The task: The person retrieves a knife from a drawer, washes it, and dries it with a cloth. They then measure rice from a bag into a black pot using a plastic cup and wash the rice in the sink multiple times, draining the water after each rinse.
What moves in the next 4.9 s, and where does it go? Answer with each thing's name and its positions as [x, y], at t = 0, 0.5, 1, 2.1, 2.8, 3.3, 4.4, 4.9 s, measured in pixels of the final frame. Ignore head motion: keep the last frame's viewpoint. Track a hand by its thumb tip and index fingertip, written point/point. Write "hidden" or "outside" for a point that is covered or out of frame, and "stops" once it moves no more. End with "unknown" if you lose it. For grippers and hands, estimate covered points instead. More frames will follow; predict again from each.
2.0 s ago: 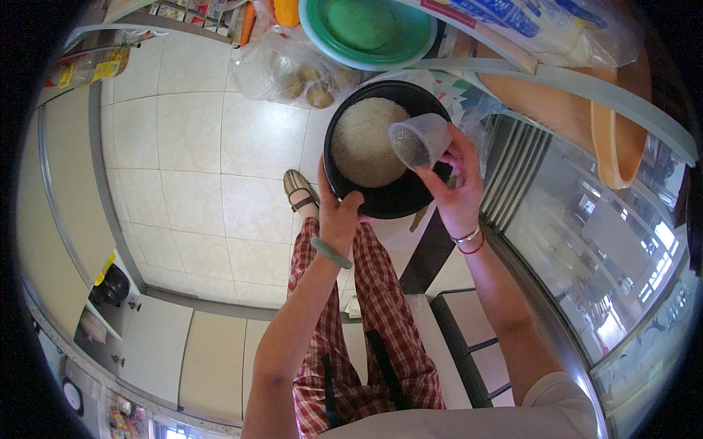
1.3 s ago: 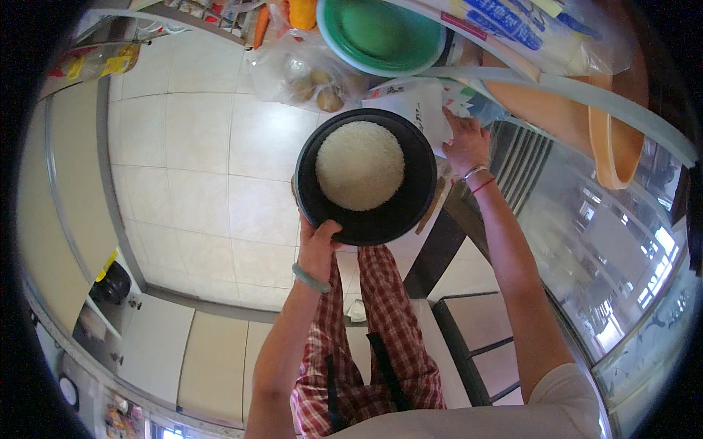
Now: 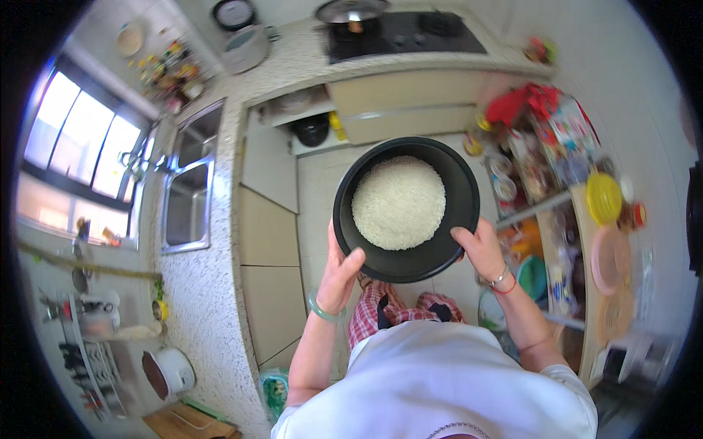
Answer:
black rice cooker pot: [406, 210] [247, 157] [218, 177] [169, 167] [175, 179] [167, 183] stops
left hand: [363, 253]/[343, 211] [225, 198]/[219, 185] [208, 198]/[229, 194] [170, 180]/[174, 191] [176, 190]/[181, 190] [168, 192]/[172, 202] [164, 190]/[168, 206] [165, 191]/[170, 208]
right hand: [455, 230]/[450, 223] [288, 147]/[288, 148] [231, 143]/[254, 145] [171, 139]/[169, 137] [173, 173]/[170, 176] [163, 175]/[165, 174] [158, 181]/[159, 182] [184, 194]/[182, 198]

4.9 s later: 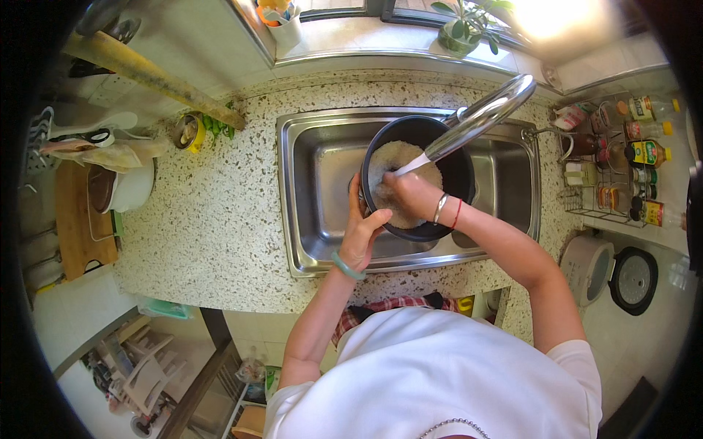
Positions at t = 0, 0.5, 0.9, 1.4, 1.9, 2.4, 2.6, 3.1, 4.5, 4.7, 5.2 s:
left hand: [388, 212]/[363, 175] [388, 210]/[360, 174] [386, 212]/[362, 174] [387, 213]/[365, 174] [386, 219]/[360, 177] [385, 215]/[359, 177] [382, 216]/[358, 178] stops
right hand: [393, 194]/[387, 183] [393, 210]/[405, 176] [400, 174]/[399, 173] [381, 209]/[375, 192] [400, 163]/[390, 155] [378, 208]/[383, 196] [388, 186]/[388, 173] [380, 196]/[372, 174] [376, 199]/[373, 192] [398, 170]/[394, 163] [381, 206]/[373, 188]

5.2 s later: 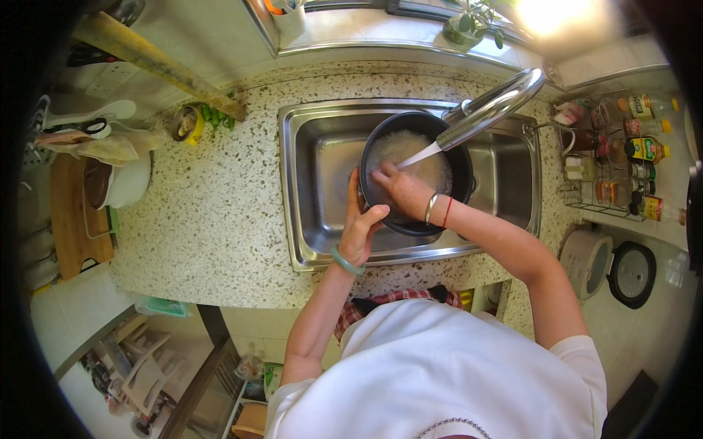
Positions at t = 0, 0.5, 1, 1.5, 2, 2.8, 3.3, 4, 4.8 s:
black rice cooker pot: [416, 172] [414, 176] [411, 171] [413, 168] [410, 165] [409, 164] [410, 167] [383, 204] [355, 240]
chrome faucet handle: hidden hidden hidden hidden hidden hidden [500, 126] [483, 116] [483, 116]
left hand: [385, 208]/[358, 171] [383, 211]/[361, 174] [382, 207]/[358, 174] [383, 203]/[361, 167] [381, 202]/[358, 167] [380, 204]/[361, 168] [380, 205]/[362, 169] [354, 240]/[348, 210] [323, 270]/[324, 252]
right hand: [385, 198]/[378, 179] [390, 158]/[385, 149] [382, 205]/[377, 179] [387, 142]/[380, 153] [395, 131]/[382, 136] [461, 126]/[454, 118] [503, 117]/[500, 108] [417, 181]/[413, 175] [402, 217]/[401, 204]

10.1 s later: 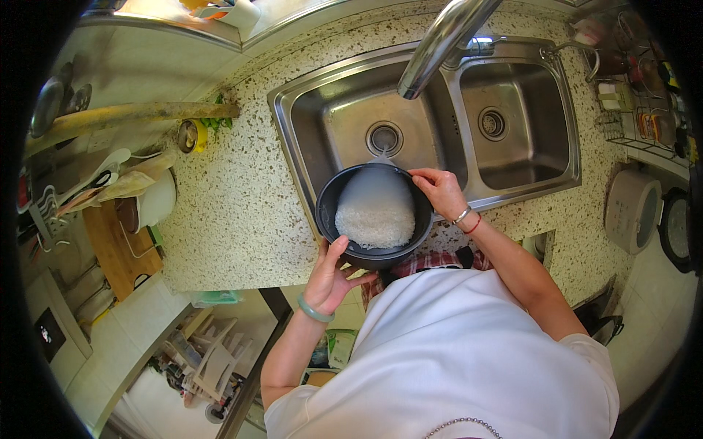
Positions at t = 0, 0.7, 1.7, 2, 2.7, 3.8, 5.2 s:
black rice cooker pot: [373, 215] [375, 215] [375, 215] [375, 215] [371, 217] [414, 132] [419, 135]
chrome faucet handle: [483, 46] [483, 46] [483, 46] [483, 46] [483, 46] [500, 46] hidden
left hand: [343, 238]/[352, 234] [342, 235]/[347, 230] [343, 227]/[348, 225] [343, 226]/[346, 225] [340, 228]/[339, 225] [396, 183]/[376, 153] [397, 183]/[368, 147]
right hand: [415, 177]/[412, 172] [416, 178]/[413, 174] [416, 181]/[412, 177] [414, 182]/[411, 179] [411, 186]/[407, 181] [500, 33]/[497, 55] [409, 154]/[411, 152]

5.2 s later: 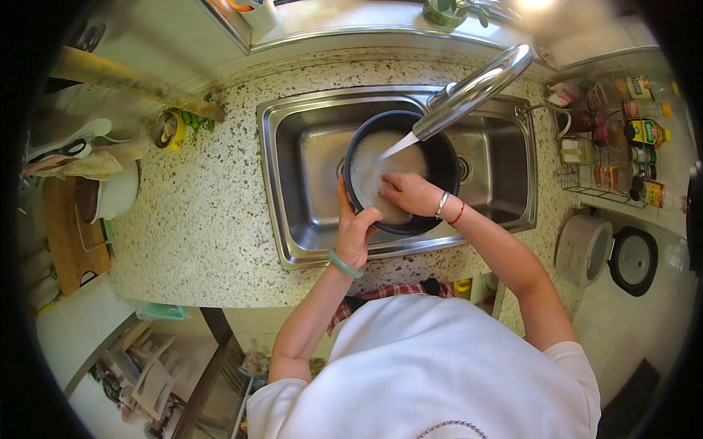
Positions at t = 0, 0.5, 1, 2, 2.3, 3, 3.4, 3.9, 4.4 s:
black rice cooker pot: [402, 172] [405, 172] [402, 178] [394, 179] [395, 174] [396, 167] [391, 174] [388, 183] [385, 184]
left hand: [377, 215]/[350, 176] [376, 217]/[354, 174] [371, 221]/[348, 175] [364, 221]/[348, 178] [367, 217]/[350, 175] [368, 209]/[351, 170] [365, 215]/[347, 178] [363, 223]/[344, 186] [362, 226]/[350, 192]
right hand: [387, 188]/[388, 187] [374, 187]/[366, 173] [396, 209]/[390, 212] [395, 206]/[382, 200] [393, 185]/[379, 173] [487, 105]/[492, 97] [461, 133]/[462, 124] [381, 234]/[387, 233] [422, 205]/[426, 198]

